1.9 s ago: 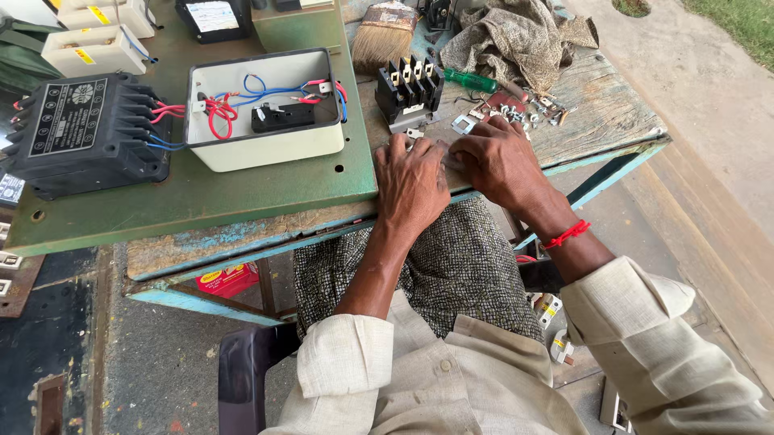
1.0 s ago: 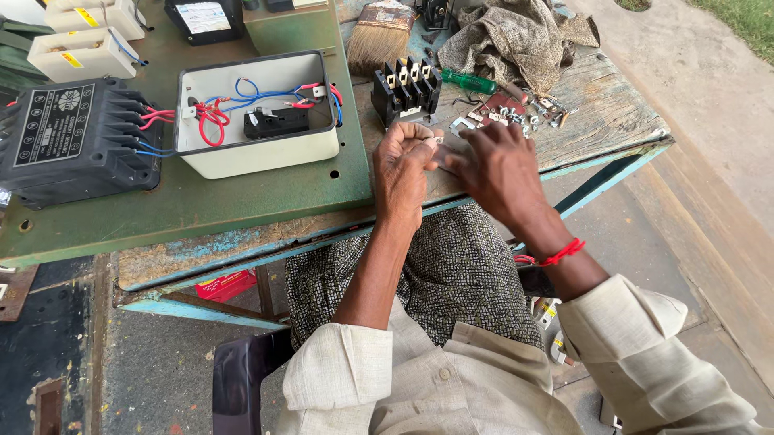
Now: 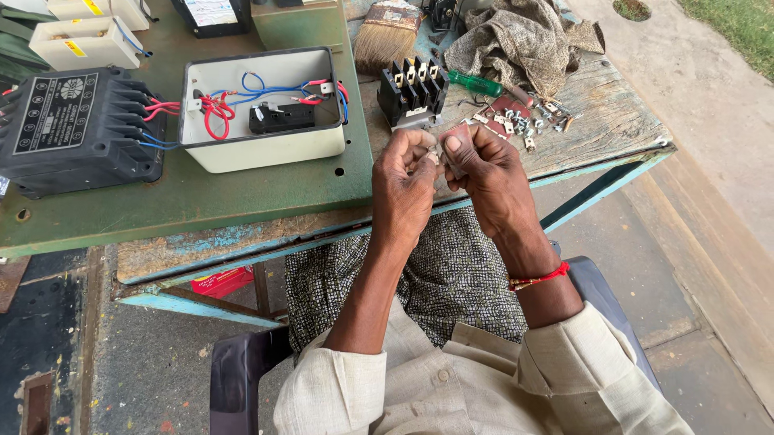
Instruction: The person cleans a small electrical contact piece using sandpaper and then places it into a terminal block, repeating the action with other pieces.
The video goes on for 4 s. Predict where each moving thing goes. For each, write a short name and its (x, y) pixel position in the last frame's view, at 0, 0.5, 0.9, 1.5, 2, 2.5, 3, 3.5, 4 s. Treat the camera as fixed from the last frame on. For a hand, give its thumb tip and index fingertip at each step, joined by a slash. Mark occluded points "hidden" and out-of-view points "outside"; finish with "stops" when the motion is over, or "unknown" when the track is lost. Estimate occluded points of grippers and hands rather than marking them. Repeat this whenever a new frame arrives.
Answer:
small metal contact piece: (434, 156) (440, 155) (437, 154) (440, 152) (444, 154) (447, 157) (443, 160) (453, 167) (448, 160)
small piece of sandpaper: (457, 143) (460, 144) (459, 148) (463, 152) (465, 148) (473, 147) (467, 150) (471, 143) (471, 151)
left hand: (435, 153)/(434, 138) (438, 158)/(438, 150) (432, 158)/(438, 151) (437, 155)/(441, 148) (443, 153)/(448, 153) (444, 159)/(449, 157) (442, 161)/(448, 161) (449, 170)/(455, 172) (444, 163)/(450, 160)
right hand: (454, 138)/(446, 145) (451, 145)/(448, 159) (454, 151)/(446, 158) (459, 151)/(458, 169) (456, 155)/(456, 166) (469, 146)/(464, 160) (459, 151)/(465, 171) (461, 142)/(463, 158) (463, 157)/(465, 172)

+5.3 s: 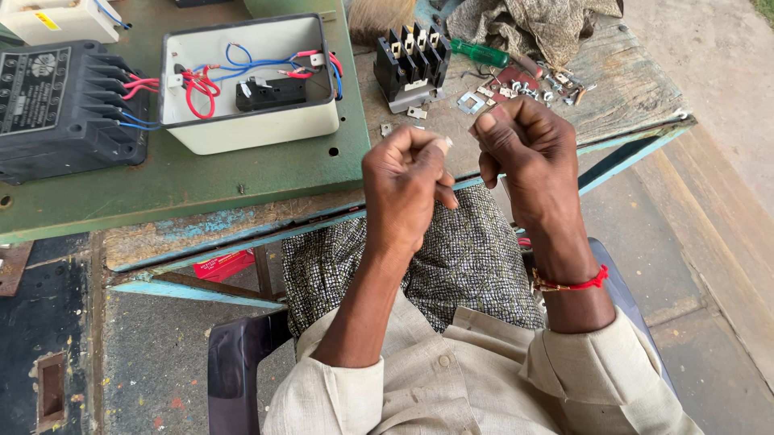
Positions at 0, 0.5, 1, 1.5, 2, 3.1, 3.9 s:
small piece of sandpaper: (489, 120) (470, 132) (470, 132) (468, 135) (473, 133) (471, 132) (487, 124)
right hand: (483, 114)/(481, 130) (466, 135)/(464, 153) (465, 133)/(464, 153) (462, 130)/(463, 153) (467, 126)/(466, 149) (462, 134)/(466, 153) (483, 121)/(481, 139)

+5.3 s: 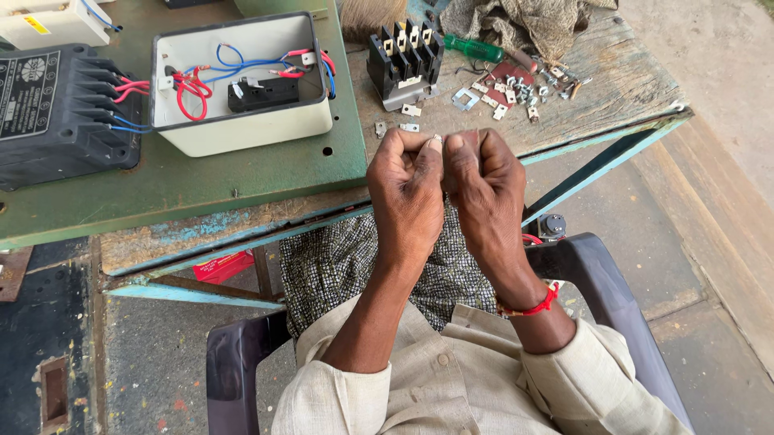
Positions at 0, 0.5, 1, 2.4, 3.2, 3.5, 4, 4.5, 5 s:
left hand: (437, 141)/(437, 149) (436, 142)/(438, 150) (437, 143)/(439, 152) (443, 141)/(440, 140) (436, 136)/(436, 147) (435, 136)/(434, 152) (437, 137)/(436, 155) (420, 133)/(423, 145) (423, 138)/(425, 151)
right hand: (459, 136)/(452, 155) (455, 134)/(450, 151) (456, 133)/(454, 155) (463, 139)/(460, 143) (460, 139)/(460, 138) (455, 135)/(458, 146) (456, 139)/(458, 151) (442, 143)/(441, 156) (445, 142)/(442, 157)

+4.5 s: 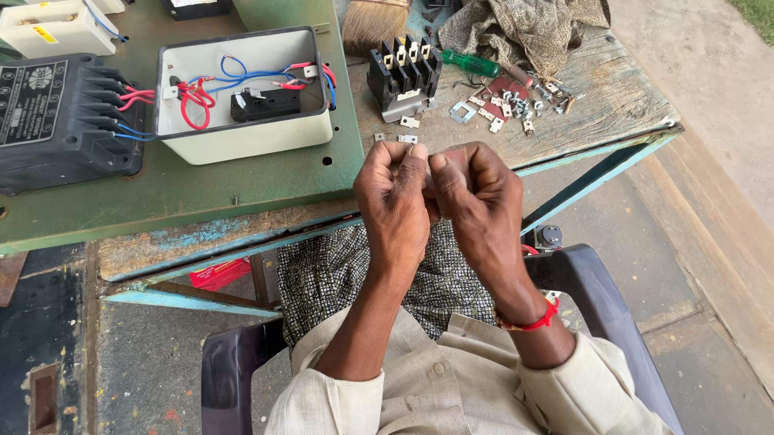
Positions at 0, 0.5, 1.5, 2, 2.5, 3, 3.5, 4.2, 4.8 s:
left hand: (418, 144)/(421, 156) (421, 150)/(422, 162) (417, 146)/(419, 158) (417, 143)/(420, 157) (419, 148)/(420, 162) (417, 145)/(417, 158) (416, 148)/(418, 160) (425, 149)/(427, 163) (429, 158)/(435, 158)
right hand: (439, 155)/(438, 167) (442, 154)/(440, 168) (437, 152)/(438, 165) (437, 155)/(436, 165) (439, 151)/(437, 164) (436, 151)/(435, 163) (439, 154)/(439, 166) (442, 148)/(445, 163) (462, 151)/(453, 152)

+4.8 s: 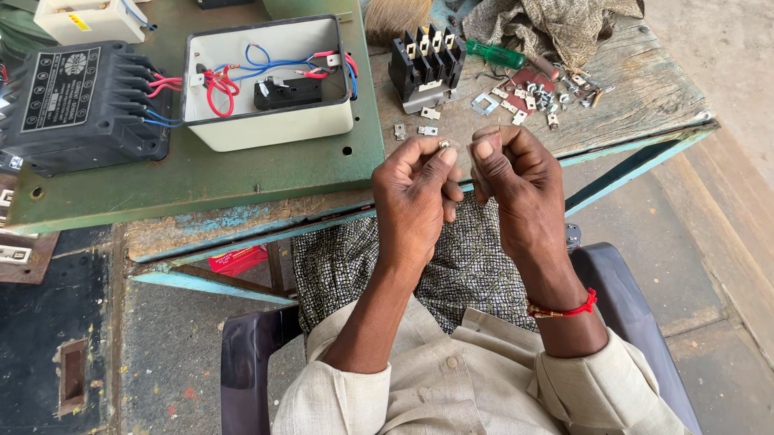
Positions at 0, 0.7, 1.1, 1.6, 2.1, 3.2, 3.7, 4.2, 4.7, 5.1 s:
small metal contact piece: (444, 144) (447, 165) (448, 156) hidden hidden hidden hidden hidden (406, 100) (397, 96)
small piece of sandpaper: (487, 144) (469, 146) (490, 144) (471, 139) (459, 127) (438, 111) (428, 105) (423, 101) (423, 95) (423, 91)
left hand: (452, 150)/(458, 151) (450, 170)/(456, 171) (443, 160)/(451, 171) (444, 168)/(443, 179) (428, 148)/(430, 158) (407, 109)/(408, 117) (397, 97)/(398, 102) (393, 95)/(395, 105) stops
right hand: (486, 144)/(477, 145) (459, 149)/(456, 158) (479, 143)/(480, 158) (454, 145)/(468, 161) (444, 139)/(459, 153) (426, 106)/(439, 121) (415, 100)/(427, 113) (410, 97)/(423, 112) (432, 71)/(442, 88) (411, 95)/(426, 113)

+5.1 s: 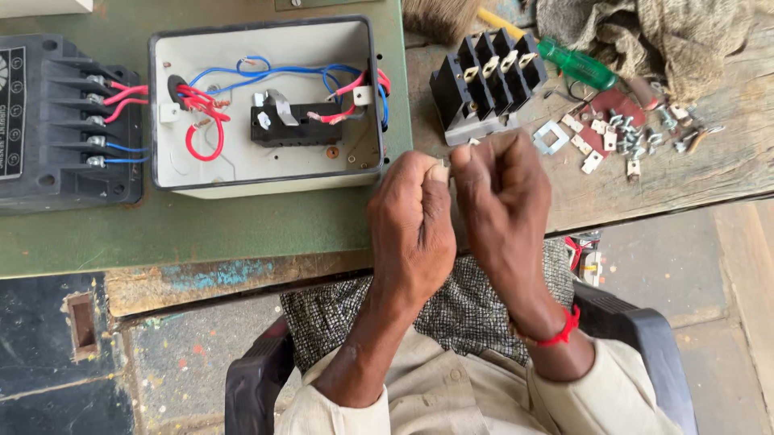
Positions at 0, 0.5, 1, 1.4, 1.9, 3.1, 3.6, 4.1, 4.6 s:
small piece of sandpaper: (479, 155) (479, 157) (470, 151) (477, 174) (471, 172) (479, 156) (481, 151) (473, 162) (473, 166)
left hand: (438, 167)/(437, 178) (440, 169)/(441, 177) (431, 166)/(432, 177) (440, 164)/(438, 176) (435, 167)/(434, 178) (447, 176)/(448, 197) (438, 169)/(449, 193) (437, 168)/(437, 189) (438, 173)/(437, 188)
right hand: (463, 160)/(479, 182) (465, 162)/(485, 182) (456, 158)/(474, 175) (460, 164)/(474, 181) (453, 158)/(470, 179) (469, 155)/(464, 173) (474, 151)/(465, 169) (455, 157)/(462, 175) (455, 159)/(463, 177)

